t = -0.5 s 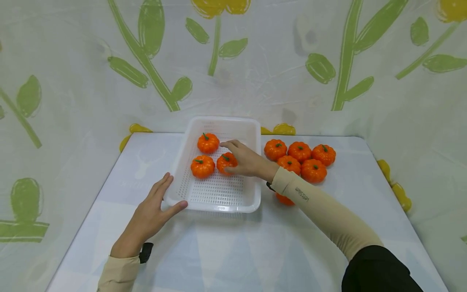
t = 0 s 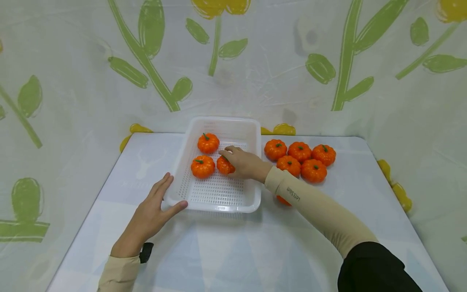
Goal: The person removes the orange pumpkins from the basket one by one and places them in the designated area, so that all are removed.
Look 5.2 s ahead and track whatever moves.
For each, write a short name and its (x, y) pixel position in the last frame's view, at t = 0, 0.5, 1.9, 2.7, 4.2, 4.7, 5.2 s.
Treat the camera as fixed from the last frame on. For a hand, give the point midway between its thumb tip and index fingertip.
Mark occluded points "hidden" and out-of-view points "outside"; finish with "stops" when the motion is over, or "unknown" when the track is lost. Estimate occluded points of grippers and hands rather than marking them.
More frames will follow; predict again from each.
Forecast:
small orange pumpkin: (227, 165) (225, 165) (242, 148) (284, 153) (319, 192) stops
right hand: (221, 164) (220, 166) (238, 149) (280, 154) (316, 194) (314, 196) (317, 187)

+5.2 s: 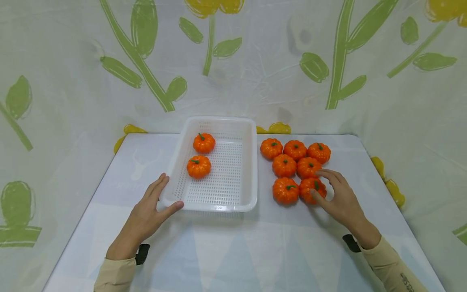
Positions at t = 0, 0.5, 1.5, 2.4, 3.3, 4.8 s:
right hand: (313, 185) (299, 175) (232, 156) (190, 143) (188, 153) (192, 169)

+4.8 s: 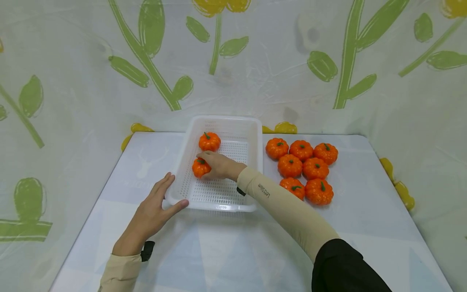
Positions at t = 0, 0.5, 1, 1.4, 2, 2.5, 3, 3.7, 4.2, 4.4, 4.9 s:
small orange pumpkin: (202, 168) (201, 168) (200, 165) (199, 161) (223, 155) (256, 153) (294, 155) (340, 166) (344, 178) stops
right hand: (197, 168) (197, 168) (194, 167) (194, 163) (214, 156) (250, 154) (288, 156) (334, 166) (339, 177) stops

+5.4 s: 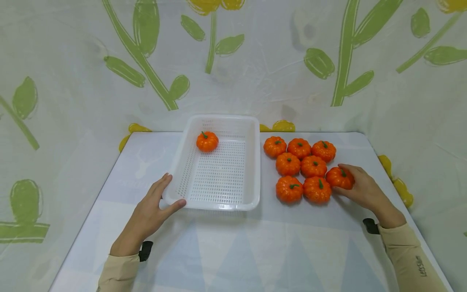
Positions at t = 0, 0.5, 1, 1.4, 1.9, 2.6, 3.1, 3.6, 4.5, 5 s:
right hand: (335, 178) (335, 173) (326, 155) (295, 154) (253, 154) (218, 128) (206, 119) (204, 128) (202, 138) (201, 141)

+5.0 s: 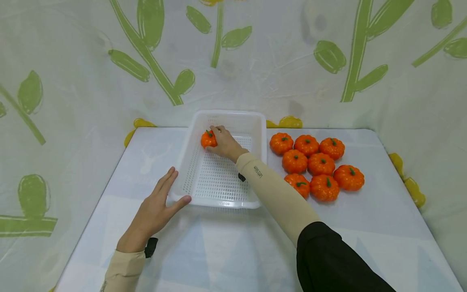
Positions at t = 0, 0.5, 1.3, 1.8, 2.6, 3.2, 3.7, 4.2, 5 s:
small orange pumpkin: (209, 140) (210, 140) (209, 138) (207, 134) (207, 126) (210, 118) (230, 121) (256, 132) (299, 163)
right hand: (206, 137) (206, 139) (206, 137) (205, 132) (202, 124) (205, 117) (225, 121) (252, 132) (296, 164)

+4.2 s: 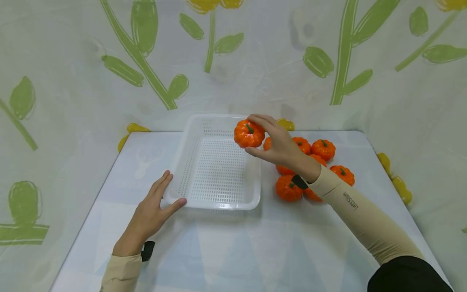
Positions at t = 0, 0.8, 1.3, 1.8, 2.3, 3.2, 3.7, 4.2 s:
small orange pumpkin: (249, 134) (291, 163) (306, 183) (312, 198) (309, 208) (307, 212) stops
right hand: (245, 134) (288, 165) (303, 186) (310, 203) (306, 213) (304, 216) (304, 215) (318, 179)

